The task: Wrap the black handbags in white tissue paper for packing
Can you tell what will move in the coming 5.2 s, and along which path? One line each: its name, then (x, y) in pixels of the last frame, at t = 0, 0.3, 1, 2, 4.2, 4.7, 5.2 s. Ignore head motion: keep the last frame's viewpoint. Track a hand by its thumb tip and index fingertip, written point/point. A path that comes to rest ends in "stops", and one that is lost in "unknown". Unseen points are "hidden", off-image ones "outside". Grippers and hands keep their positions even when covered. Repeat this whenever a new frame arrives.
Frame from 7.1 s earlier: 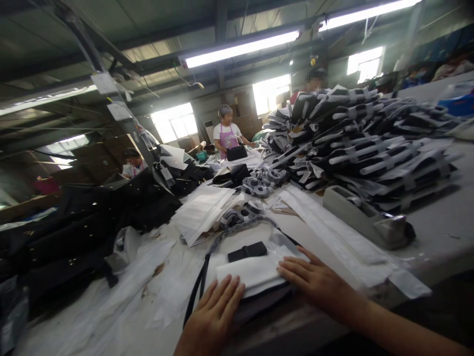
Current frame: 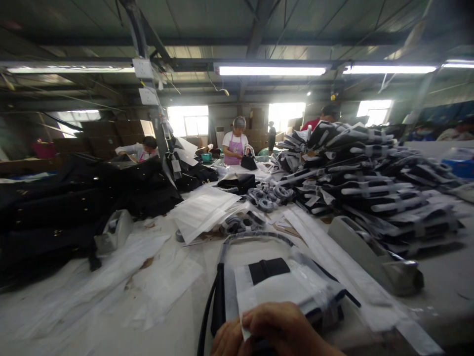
right hand: (258, 329)/(251, 339) (259, 336)/(253, 343) outside (257, 335)/(251, 325) unknown

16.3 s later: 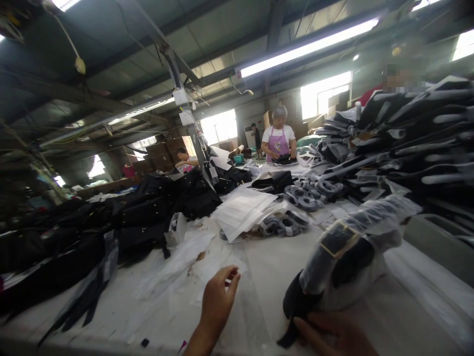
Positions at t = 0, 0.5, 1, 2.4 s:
clear plastic sleeve: (248, 297) (246, 291) (246, 307) outside
left hand: (239, 278)/(240, 274) (233, 264)/(229, 267) (237, 297)/(235, 301) outside/(251, 353)

